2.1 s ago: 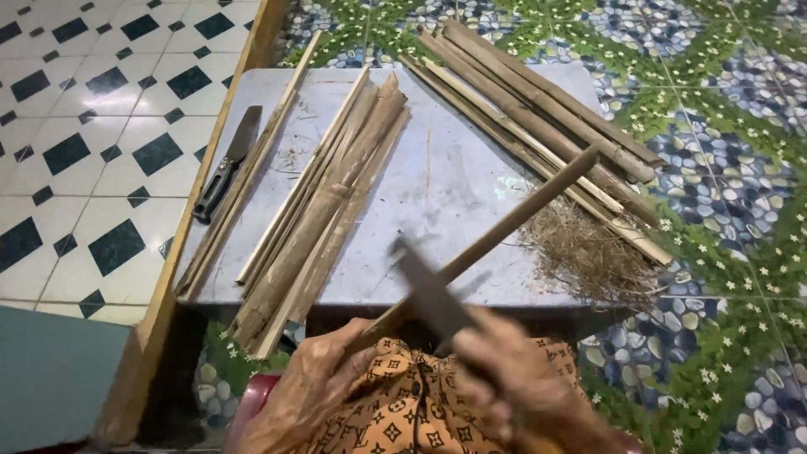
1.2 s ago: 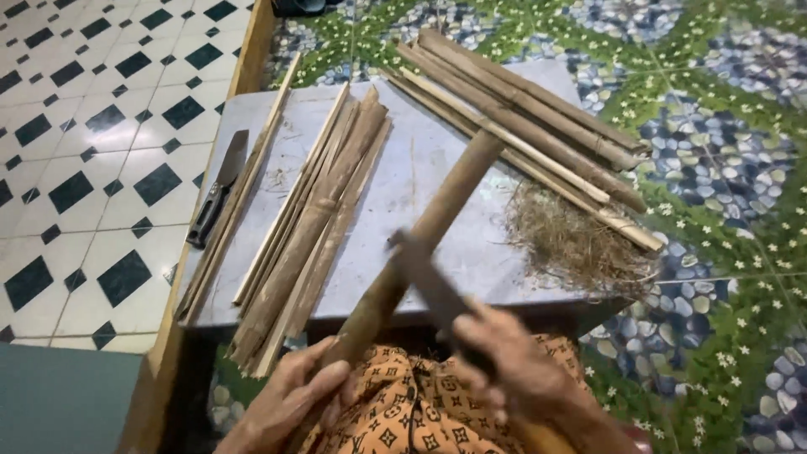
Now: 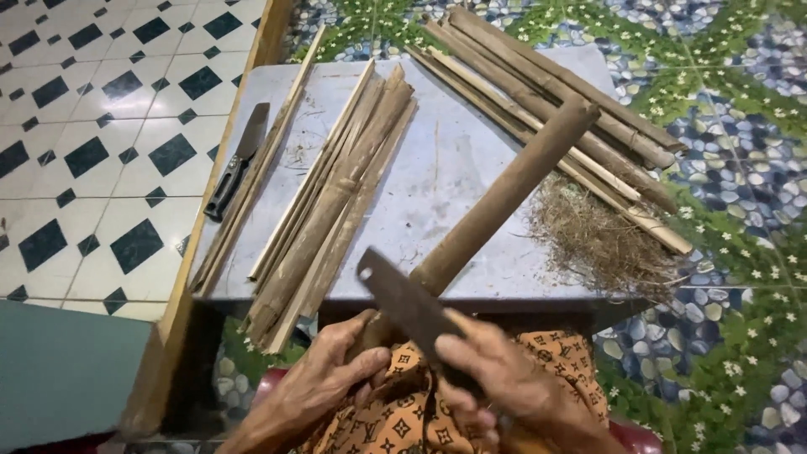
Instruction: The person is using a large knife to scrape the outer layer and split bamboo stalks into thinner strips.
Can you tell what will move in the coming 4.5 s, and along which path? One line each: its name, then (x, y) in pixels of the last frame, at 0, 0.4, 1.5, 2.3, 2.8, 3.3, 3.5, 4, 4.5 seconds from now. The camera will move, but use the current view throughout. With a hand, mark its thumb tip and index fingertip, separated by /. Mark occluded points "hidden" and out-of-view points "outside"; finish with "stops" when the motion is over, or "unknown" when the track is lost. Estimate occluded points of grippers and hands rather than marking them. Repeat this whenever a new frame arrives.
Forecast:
large dark-bladed knife with wooden handle: (425, 325) (463, 293) (417, 334) (416, 340) (424, 321) (437, 319) (419, 335) (428, 328) (431, 330)
wide split bamboo piece: (462, 242) (463, 240) (446, 253) (439, 265) (433, 265) (429, 273) (434, 269) (420, 271) (404, 285)
left hand: (389, 352)/(407, 335) (392, 346)/(405, 348) (376, 363)/(408, 307) (368, 363)/(398, 308) (364, 360)/(397, 300) (365, 365)/(402, 312) (376, 359)/(405, 304) (351, 374)/(365, 315) (330, 383)/(362, 342)
right hand: (440, 336)/(414, 322) (458, 316)/(439, 296) (432, 349)/(408, 346) (438, 362)/(412, 361) (437, 337)/(416, 334) (451, 333)/(424, 322) (437, 354)/(402, 339) (446, 347)/(413, 332) (447, 348)/(412, 328)

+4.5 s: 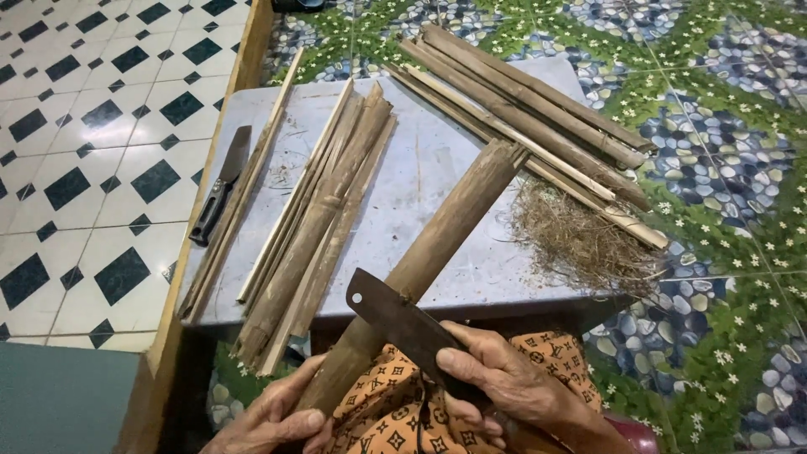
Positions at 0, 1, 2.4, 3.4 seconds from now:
large dark-bladed knife with wooden handle: (421, 339) (505, 268) (409, 356) (502, 266)
wide split bamboo piece: (393, 296) (405, 298) (421, 302) (401, 326)
left hand: (324, 400)/(355, 356) (335, 390)/(362, 357) (366, 369)/(374, 338) (354, 382)/(359, 354)
right hand: (437, 355)/(402, 338) (516, 285)/(503, 238) (426, 368)/(393, 355) (521, 279)/(501, 281)

